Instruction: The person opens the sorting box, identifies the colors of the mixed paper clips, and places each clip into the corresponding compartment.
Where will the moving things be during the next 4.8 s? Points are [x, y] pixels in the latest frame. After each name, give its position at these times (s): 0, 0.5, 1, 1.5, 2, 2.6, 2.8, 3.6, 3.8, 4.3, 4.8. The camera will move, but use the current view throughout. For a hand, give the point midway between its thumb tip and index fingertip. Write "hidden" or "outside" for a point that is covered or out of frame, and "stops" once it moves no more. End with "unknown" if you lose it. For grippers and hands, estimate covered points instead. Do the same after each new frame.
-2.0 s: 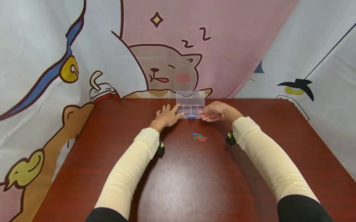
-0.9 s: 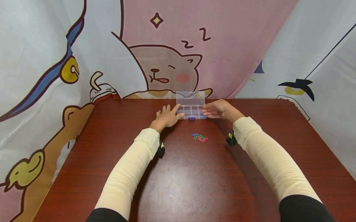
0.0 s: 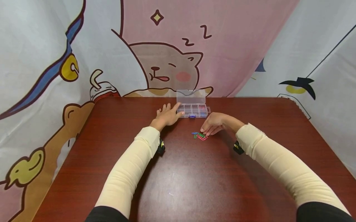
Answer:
green paper clip: [201, 134] [201, 134] [201, 134] [202, 133] [202, 128] [199, 112] [199, 111] [197, 113] [197, 113] hidden hidden
right hand: [205, 131] [204, 134] [205, 135] [205, 133] [204, 125] [202, 108] [202, 107] [201, 108] [201, 108] [201, 111] [203, 123]

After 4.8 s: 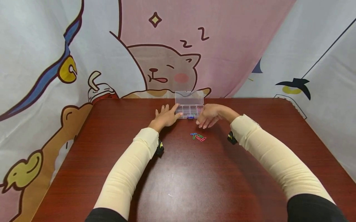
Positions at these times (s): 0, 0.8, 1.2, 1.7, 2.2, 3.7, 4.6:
green paper clip: [200, 136] [200, 136] [200, 136] [200, 136] [201, 136] [196, 113] hidden
right hand: [201, 123] [202, 134] [203, 135] [204, 135] [202, 134] [199, 108] [198, 121]

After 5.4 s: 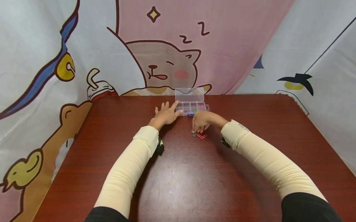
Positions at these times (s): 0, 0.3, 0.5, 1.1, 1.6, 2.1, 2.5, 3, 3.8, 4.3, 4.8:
blue paper clip: [194, 131] [193, 131] [194, 131] [194, 129] [195, 111] [199, 106] [203, 109] [203, 112] hidden hidden hidden
right hand: [197, 132] [196, 132] [196, 132] [197, 128] [198, 110] [201, 104] [206, 105] [206, 105] [203, 113] [201, 126] [198, 132]

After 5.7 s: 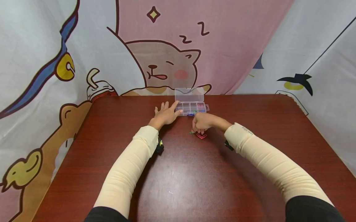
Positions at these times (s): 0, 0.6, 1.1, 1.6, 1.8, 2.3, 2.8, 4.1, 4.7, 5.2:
green paper clip: [192, 132] [190, 131] [191, 129] [196, 116] [198, 112] [196, 110] [196, 111] hidden hidden hidden
right hand: [198, 132] [197, 133] [198, 131] [200, 118] [202, 113] [200, 106] [201, 107] [202, 130] [201, 136] [201, 136]

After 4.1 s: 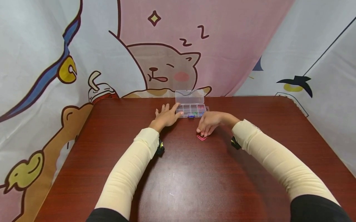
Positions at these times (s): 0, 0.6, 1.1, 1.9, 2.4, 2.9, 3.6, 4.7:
red paper clip: [199, 137] [199, 137] [198, 136] [198, 127] [202, 108] [203, 105] [202, 107] hidden
right hand: [202, 132] [202, 138] [201, 138] [199, 126] [205, 104] [207, 99] [206, 101] [204, 124]

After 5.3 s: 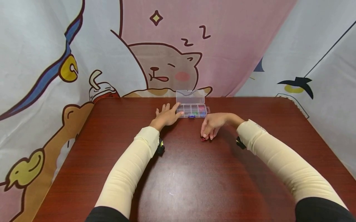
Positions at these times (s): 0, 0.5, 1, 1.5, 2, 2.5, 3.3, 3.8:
red paper clip: [204, 139] [204, 140] [204, 140] [204, 140] [203, 139] [204, 138] [202, 118] [204, 105]
right hand: [207, 137] [209, 140] [209, 140] [208, 138] [207, 139] [207, 139] [206, 118] [208, 103]

